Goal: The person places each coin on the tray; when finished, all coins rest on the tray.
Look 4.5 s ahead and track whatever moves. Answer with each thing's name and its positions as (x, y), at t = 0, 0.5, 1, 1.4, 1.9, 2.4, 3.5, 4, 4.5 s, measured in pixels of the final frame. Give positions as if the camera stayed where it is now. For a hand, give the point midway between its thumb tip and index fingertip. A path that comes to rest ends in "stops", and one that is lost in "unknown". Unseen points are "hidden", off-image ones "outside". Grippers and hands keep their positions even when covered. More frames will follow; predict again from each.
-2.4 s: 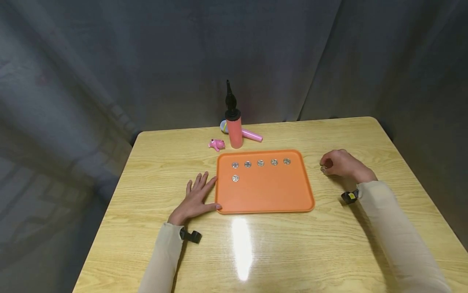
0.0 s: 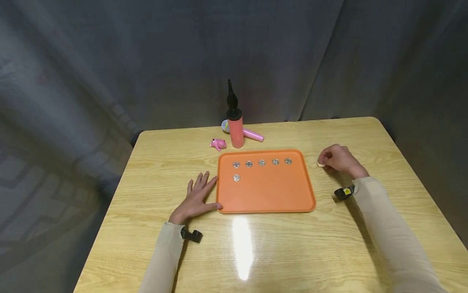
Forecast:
silver coin: (320, 164) (303, 159) (278, 164) (262, 172) (252, 175) stops
right hand: (325, 162) (308, 157) (283, 163) (266, 171) (254, 175) (251, 177) (291, 158) (330, 159) (337, 170)

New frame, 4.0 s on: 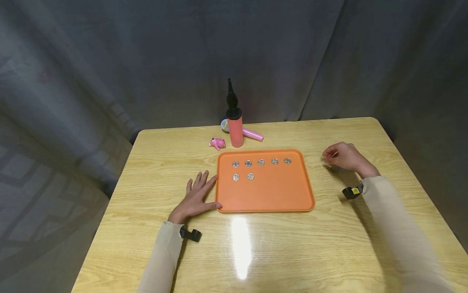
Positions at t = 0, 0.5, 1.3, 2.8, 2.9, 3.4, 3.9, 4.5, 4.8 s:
silver coin: (334, 170) (334, 170) hidden (327, 164) (324, 164) (305, 162) (279, 170) (265, 175) (265, 175)
right hand: (329, 159) (336, 170) (333, 164) (330, 165) (329, 164) (310, 160) (282, 168) (268, 174) (267, 176)

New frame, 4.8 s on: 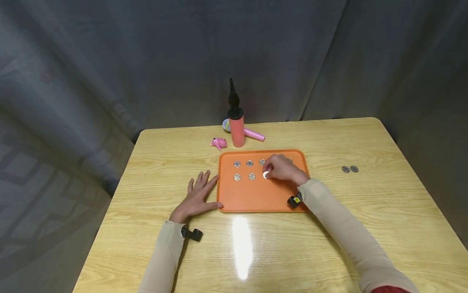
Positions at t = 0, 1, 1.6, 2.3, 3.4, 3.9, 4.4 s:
silver coin: (345, 169) (345, 169) (345, 169) (345, 169) (339, 167) (339, 166) (335, 168)
right hand: (268, 176) (286, 162) (322, 155) (348, 163) (343, 167) (343, 168) (339, 166)

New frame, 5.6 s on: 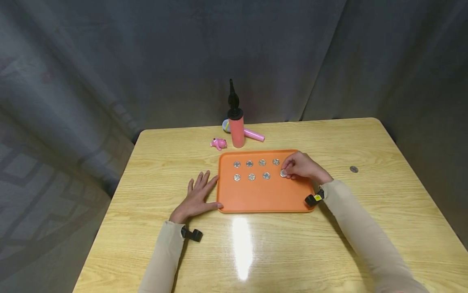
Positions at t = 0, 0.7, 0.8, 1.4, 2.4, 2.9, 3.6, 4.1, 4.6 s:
silver coin: (354, 169) (354, 169) (354, 169) (354, 169) (354, 169) (354, 169) (353, 169) (353, 169) (341, 167)
right hand: (287, 172) (281, 175) (281, 175) (287, 170) (345, 156) (359, 167) (358, 168) (357, 171) (347, 166)

